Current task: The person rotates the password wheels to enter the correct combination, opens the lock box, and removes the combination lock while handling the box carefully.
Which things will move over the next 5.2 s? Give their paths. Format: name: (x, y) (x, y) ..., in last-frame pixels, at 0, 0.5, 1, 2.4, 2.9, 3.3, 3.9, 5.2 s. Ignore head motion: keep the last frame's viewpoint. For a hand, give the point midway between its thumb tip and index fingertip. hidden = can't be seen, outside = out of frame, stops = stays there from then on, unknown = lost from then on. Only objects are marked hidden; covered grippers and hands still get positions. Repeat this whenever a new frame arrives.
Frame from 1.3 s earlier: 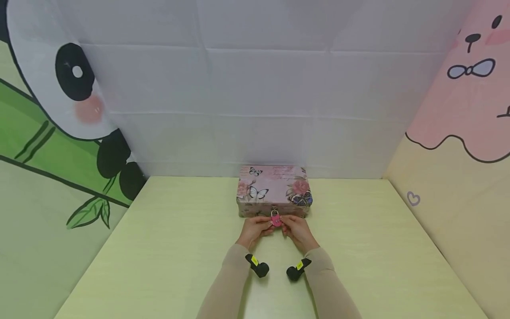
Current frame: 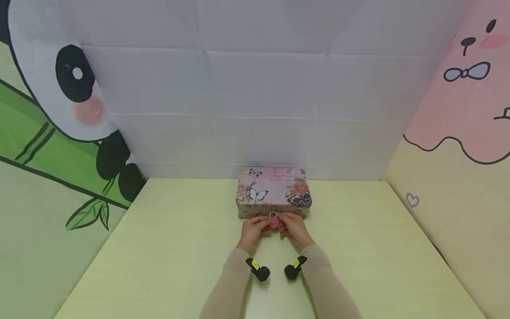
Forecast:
pink combination padlock: (274, 222) (274, 223) (273, 222) (272, 221) (273, 221) (275, 222) (277, 224) (298, 233)
left hand: (264, 219) (264, 219) (264, 219) (262, 217) (263, 217) (264, 218) (266, 219) (287, 228)
right hand: (270, 216) (267, 214) (268, 214) (270, 216) (271, 216) (272, 216) (274, 218) (295, 226)

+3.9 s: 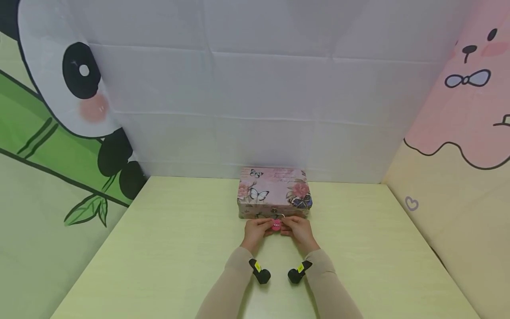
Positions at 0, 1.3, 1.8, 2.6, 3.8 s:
pink combination padlock: (277, 225) (298, 234) (306, 245) (319, 262) (322, 274)
left hand: (266, 220) (287, 229) (295, 240) (308, 258) (312, 270)
right hand: (274, 219) (295, 227) (303, 237) (314, 256) (319, 267)

